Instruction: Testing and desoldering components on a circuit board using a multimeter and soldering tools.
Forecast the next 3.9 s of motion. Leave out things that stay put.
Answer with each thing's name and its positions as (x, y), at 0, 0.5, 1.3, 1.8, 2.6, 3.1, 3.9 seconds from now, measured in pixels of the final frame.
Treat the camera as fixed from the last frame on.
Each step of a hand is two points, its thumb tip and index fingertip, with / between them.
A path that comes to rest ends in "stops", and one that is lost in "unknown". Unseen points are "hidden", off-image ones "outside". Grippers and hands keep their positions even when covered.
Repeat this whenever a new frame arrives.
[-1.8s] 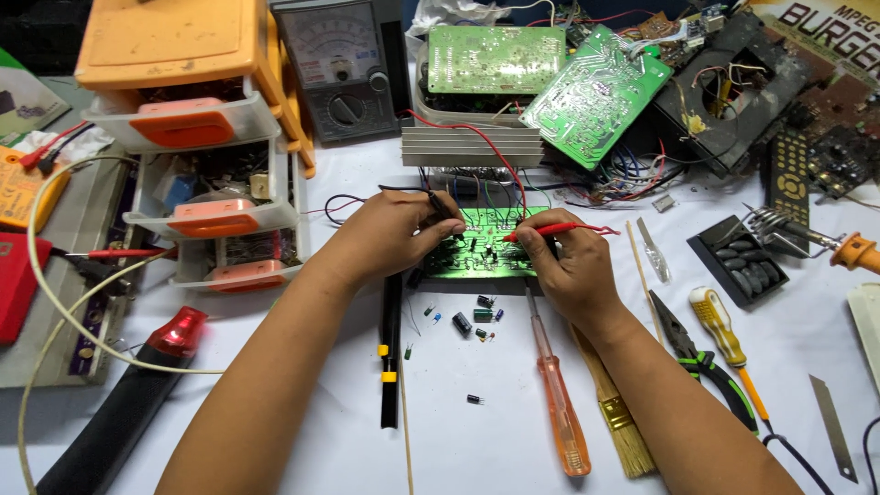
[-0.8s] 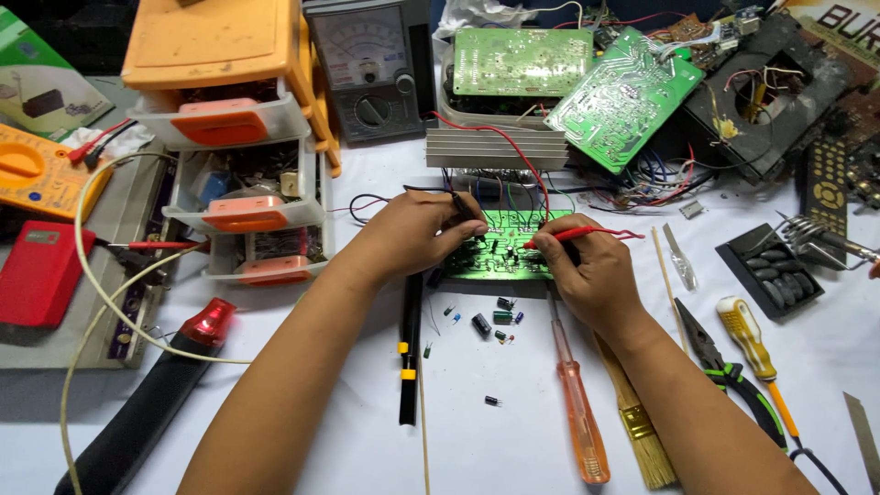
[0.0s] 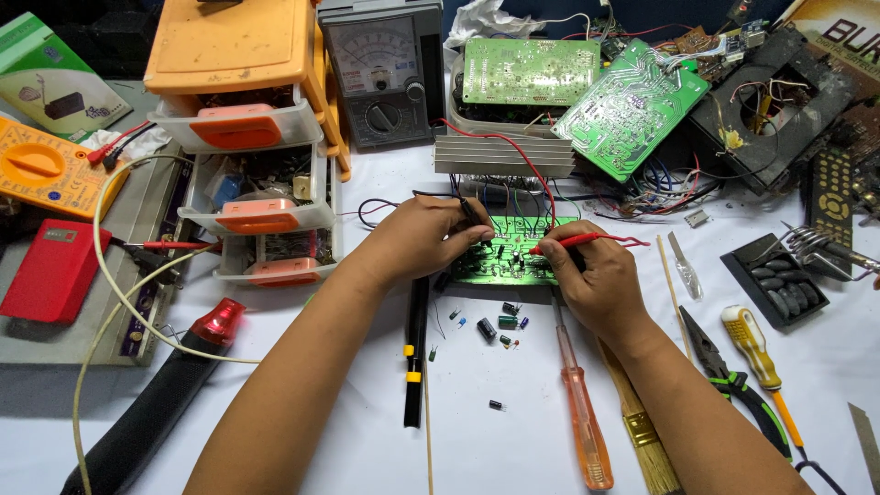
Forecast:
black multimeter probe: (469, 212) (469, 212) (431, 187) (392, 181) (399, 183) stops
red multimeter probe: (571, 241) (573, 238) (629, 274) (617, 289) stops
black and yellow desoldering pump: (415, 351) (415, 351) (415, 351) (415, 351) (436, 345) (369, 184) (449, 91)
left hand: (485, 229)/(490, 224) (486, 230)/(488, 228) (436, 210)/(430, 203) (378, 229)/(374, 198) (415, 342)/(437, 338) (378, 190)/(374, 170) (451, 83)/(478, 62)
right hand: (548, 240)/(546, 243) (552, 236)/(548, 242) (626, 287)/(637, 264) (615, 341)/(613, 315) (725, 396)/(730, 377) outside outside

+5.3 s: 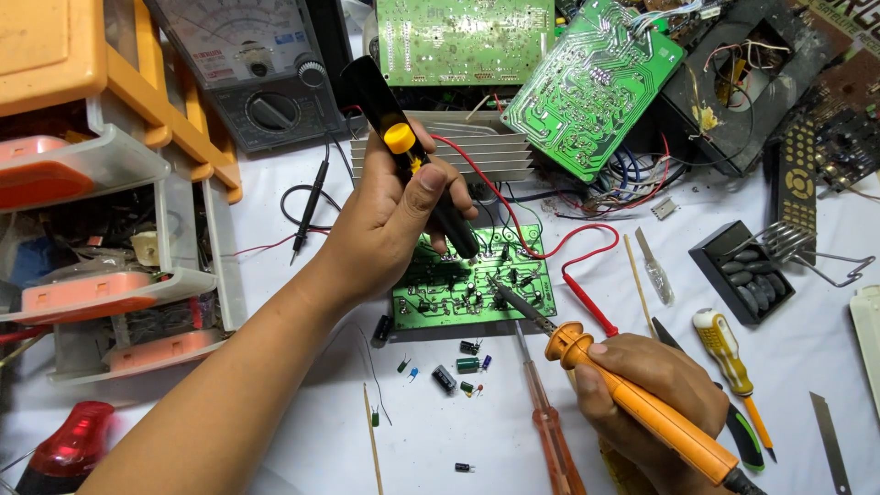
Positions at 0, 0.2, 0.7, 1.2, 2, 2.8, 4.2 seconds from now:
black and yellow desoldering pump: (413, 162) (411, 161) (417, 164) (427, 172) (426, 168) (265, 85) outside
orange soldering iron: (635, 399) (635, 398) (630, 395) (630, 394) (632, 395) (700, 429) (771, 490)
left hand: (434, 168)/(436, 154) (435, 168)/(434, 155) (442, 174)/(440, 161) (457, 189)/(459, 162) (458, 186)/(454, 175) outside/(274, 115) outside
right hand: (587, 365)/(596, 354) (587, 364)/(599, 354) (584, 360)/(597, 352) (584, 358)/(597, 349) (584, 361)/(598, 351) (621, 369)/(637, 355) (625, 385)/(632, 374)

